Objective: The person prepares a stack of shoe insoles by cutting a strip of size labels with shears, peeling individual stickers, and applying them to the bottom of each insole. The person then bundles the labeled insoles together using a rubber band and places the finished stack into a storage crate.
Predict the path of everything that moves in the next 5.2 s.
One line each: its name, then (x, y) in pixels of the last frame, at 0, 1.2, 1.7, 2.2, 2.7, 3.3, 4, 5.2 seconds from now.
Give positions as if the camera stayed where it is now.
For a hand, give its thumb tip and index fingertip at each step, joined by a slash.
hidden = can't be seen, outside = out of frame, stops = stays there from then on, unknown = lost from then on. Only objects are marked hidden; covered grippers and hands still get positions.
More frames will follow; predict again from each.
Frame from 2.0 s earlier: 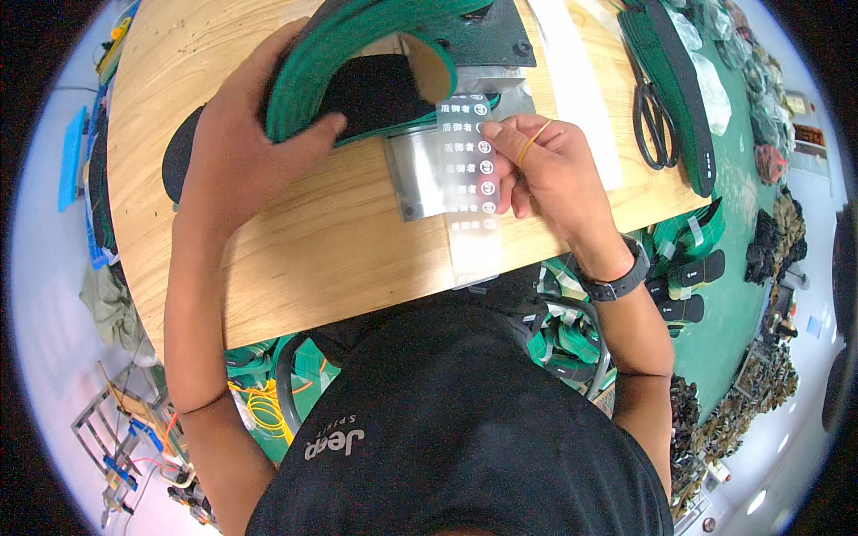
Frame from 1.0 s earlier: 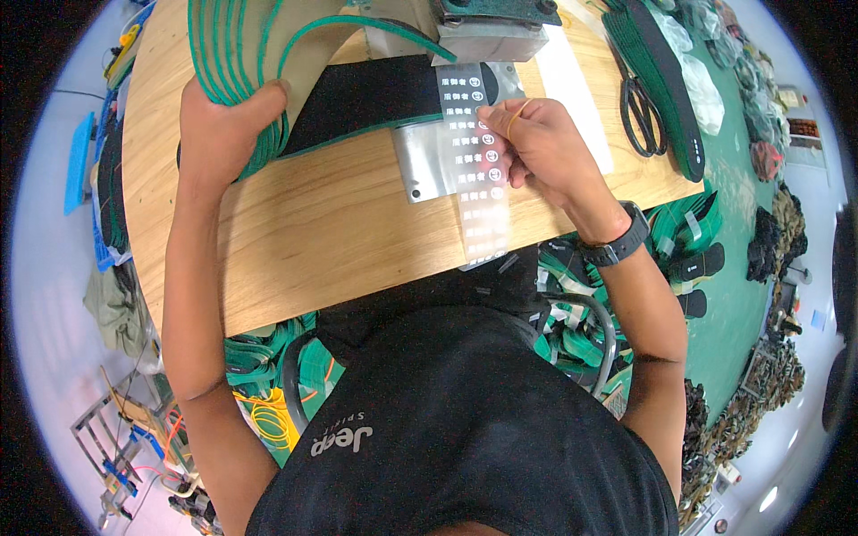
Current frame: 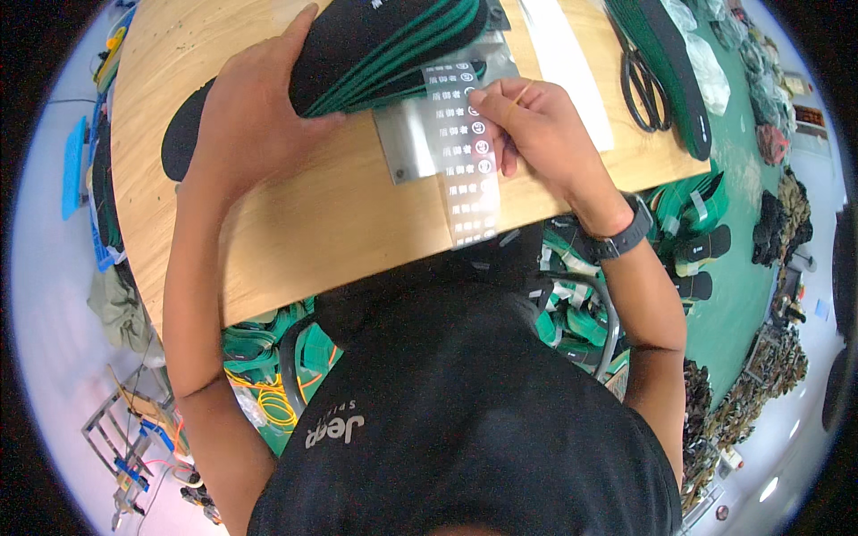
stack of black and green insoles: (342, 60) (243, 80) (298, 56) (279, 63) (273, 61) (287, 51) (297, 47) (217, 79)
clear strip of white labels: (463, 150) (459, 144) (459, 147) (457, 143) (457, 140) (458, 142) (455, 144) (449, 138)
left hand: (323, 109)/(322, 8) (241, 96)/(224, 79) (274, 90)/(258, 20) (272, 95)/(260, 73) (264, 101)/(250, 72) (281, 81)/(265, 41) (293, 89)/(265, 43) (216, 95)/(207, 84)
right hand: (482, 95)/(485, 132) (466, 93)/(478, 129) (471, 94)/(479, 132) (476, 94)/(480, 132) (468, 106)/(471, 135) (473, 99)/(475, 130) (470, 107)/(471, 135) (455, 88)/(473, 121)

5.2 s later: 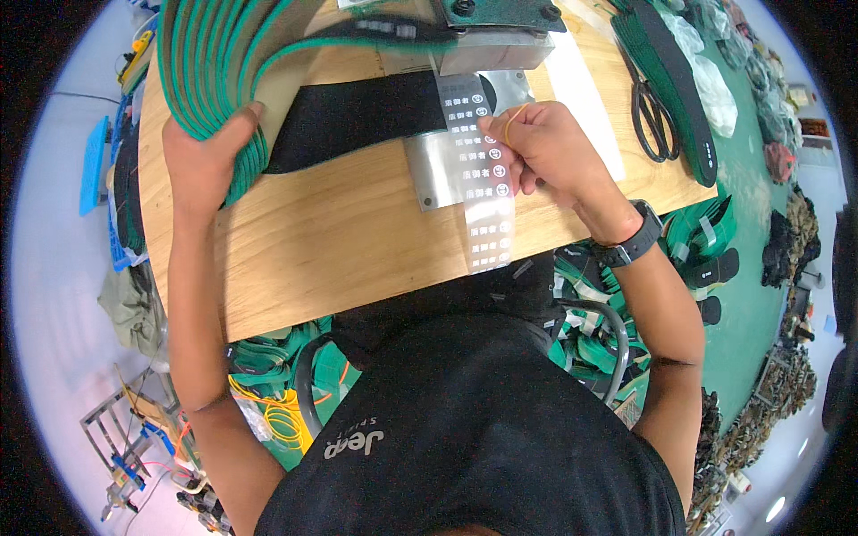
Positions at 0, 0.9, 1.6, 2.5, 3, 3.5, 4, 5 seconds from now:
stack of black and green insoles: (255, 94) (265, 92) (271, 81) (316, 163) (237, 143) (269, 143) (92, 300) (204, 229)
second stack of black and green insoles: (673, 87) (673, 87) (673, 87) (673, 87) (666, 81) (709, 101) (167, 299) hidden
clear strip of white labels: (477, 167) (475, 159) (481, 169) hidden hidden (675, 70) stops
yellow rubber band: (511, 125) (511, 119) (522, 123) hidden hidden hidden (321, 123) (285, 160)
left hand: (254, 109)/(243, 97) (264, 101)/(247, 93) (270, 109)/(252, 97) (274, 204)/(263, 147) (217, 219)/(180, 144) (200, 234)/(181, 176) (151, 235)/(92, 225) (218, 287)/(125, 226)
right hand: (482, 119)/(497, 152) (483, 112)/(500, 153) (492, 112)/(503, 153) (757, 57)/(743, 52) (667, 96)/(666, 99) (724, 98)/(718, 98) (98, 353)/(128, 215) (271, 235)/(165, 151)

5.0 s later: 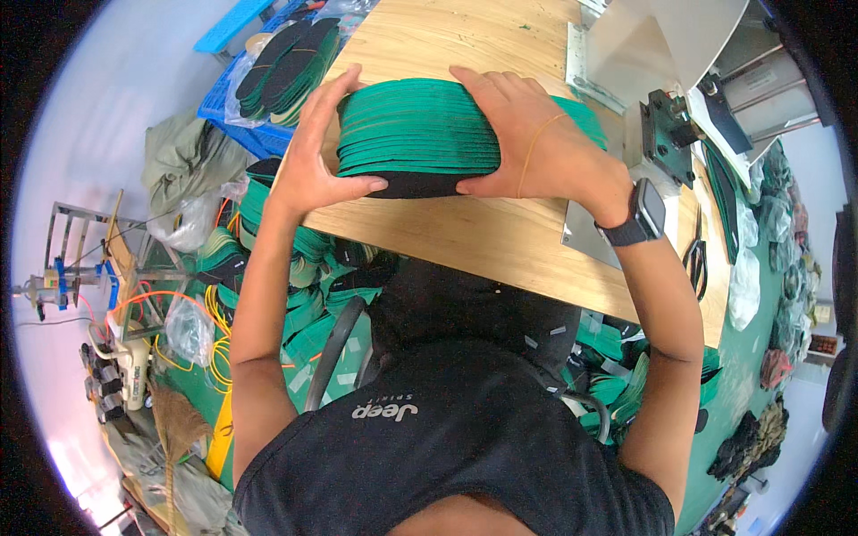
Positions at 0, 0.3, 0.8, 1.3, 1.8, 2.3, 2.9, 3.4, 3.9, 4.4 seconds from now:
stack of black and green insoles: (429, 134) (423, 148) (364, 424) (475, 443) (507, 405) (589, 345) (601, 357) (631, 328) (670, 294) (632, 279)
yellow rubber band: (534, 147) (513, 143) (536, 352) (587, 392) (610, 365) (635, 323) (597, 353) (619, 363) (653, 297) (630, 283)
left hand: (384, 182)/(360, 68) (409, 196)/(401, 81) (528, 272)/(557, 278) (583, 338)/(598, 341) (606, 318)/(609, 319) (586, 230)/(577, 212) (590, 202)/(570, 242) (576, 353)/(563, 340) (605, 363)/(606, 217) (578, 337)/(609, 231)
right hand: (468, 181)/(459, 63) (449, 186)/(443, 75) (447, 459)/(363, 359) (515, 483)/(491, 381) (544, 453)/(521, 323) (601, 403)/(624, 290) (628, 420)/(624, 322) (666, 368)/(660, 295) (690, 328)/(698, 271) (652, 310)/(662, 310)

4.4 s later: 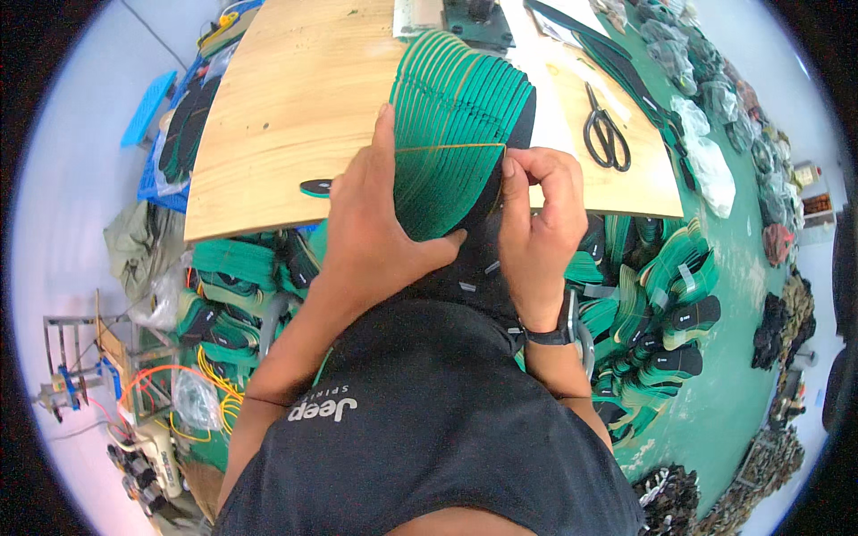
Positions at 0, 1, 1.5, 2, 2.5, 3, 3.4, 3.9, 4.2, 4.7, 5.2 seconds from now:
stack of black and green insoles: (456, 141) (341, 115) (313, 83) (328, 77) (271, 34) (266, 45) (220, 89) (254, 132) (288, 65) (296, 29) (137, 221)
yellow rubber band: (456, 146) (336, 170) (369, 101) (321, 133) (267, 93) (260, 51) (229, 65) (267, 118) (294, 152) (326, 106) (141, 218)
left hand: (448, 231)/(382, 105) (323, 167)/(264, 53) (307, 117)/(220, 35) (296, 130)/(284, 42) (374, 110)/(342, 52) (192, 45)/(183, 90) (163, 66)/(135, 61) (181, 115)/(170, 88) (236, 152)/(221, 62) (306, 179)/(207, 63) (131, 257)/(101, 255)
right hand: (509, 164)/(519, 158) (450, 198)/(479, 206) (563, 50)/(495, 37) (352, 29)/outside (277, 9)/outside (261, 92)/outside (253, 149)/(242, 42) (309, 185)/(258, 65) (300, 87)/outside unknown

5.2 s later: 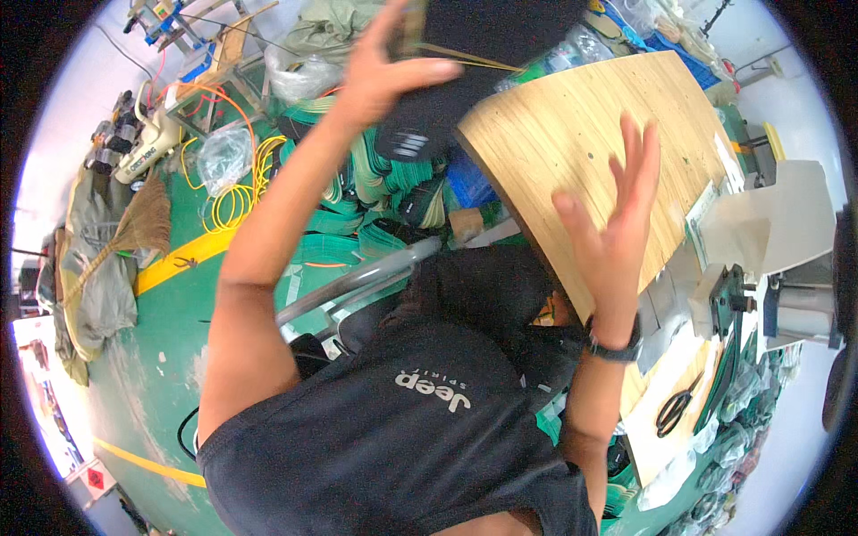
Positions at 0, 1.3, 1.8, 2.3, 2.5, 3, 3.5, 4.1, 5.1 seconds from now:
bundle of unlabeled black and green insoles: hidden (517, 67) (521, 67) (494, 44) (482, 19) (609, 219) (599, 209) (567, 169) (603, 222)
stack of tan-backed green insoles: hidden hidden hidden hidden hidden hidden hidden (636, 239) (674, 158)
left hand: (423, 63)/(388, 10) (508, 62)/(481, 66) (517, 60)/(508, 66) (491, 19)/(487, 26) outside (604, 170)/(631, 124) (599, 203)/(619, 145) (569, 167)/(616, 127) (626, 240)/(659, 204)
right hand: (565, 184)/(651, 125) (561, 264)/(563, 244) (558, 257)/(564, 243) (564, 251)/(567, 241) (571, 240)/(595, 215) (681, 234)/(689, 229) (630, 242)/(676, 248) (624, 257)/(676, 237) (624, 267)/(658, 263)

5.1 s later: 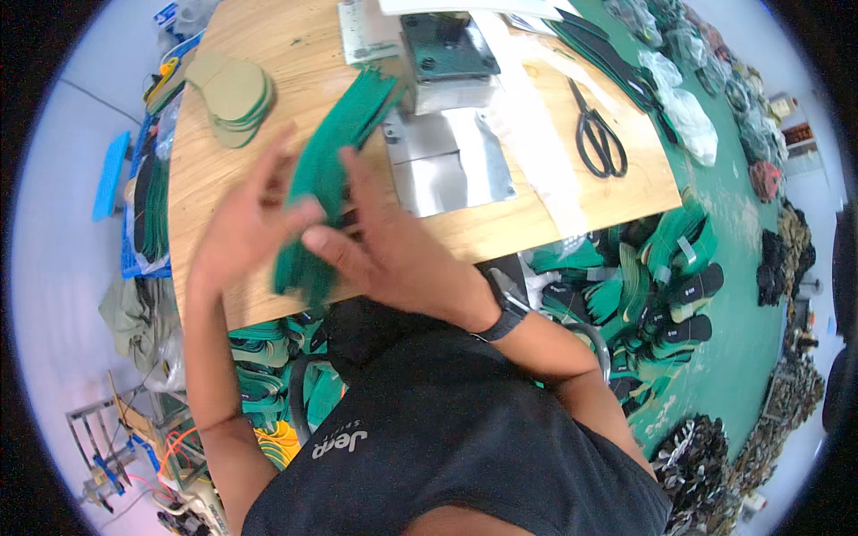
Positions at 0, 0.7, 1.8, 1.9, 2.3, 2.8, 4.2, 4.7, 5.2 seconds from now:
clear strip of white labels: (579, 74) (599, 110) (586, 108) stops
bundle of unlabeled black and green insoles: (328, 174) (311, 175) (337, 231) (347, 226) (319, 240) (356, 225) (382, 212) (380, 208) (377, 191)
left hand: (309, 207)/(291, 132) (263, 247)/(250, 170) (289, 266)/(266, 204) (291, 270)/(264, 208) (278, 277)/(259, 208) (285, 270)/(254, 212) (258, 202)/(253, 166) (297, 272)/(277, 176) (295, 234)/(262, 146)
right hand: (315, 251)/(347, 165) (597, 55)/(620, 47) (434, 235)/(419, 159) (451, 237)/(440, 161) (404, 257)/(359, 180) (449, 242)/(443, 142) (521, 143)/(517, 111) (479, 235)/(479, 149) (481, 201)/(480, 138)

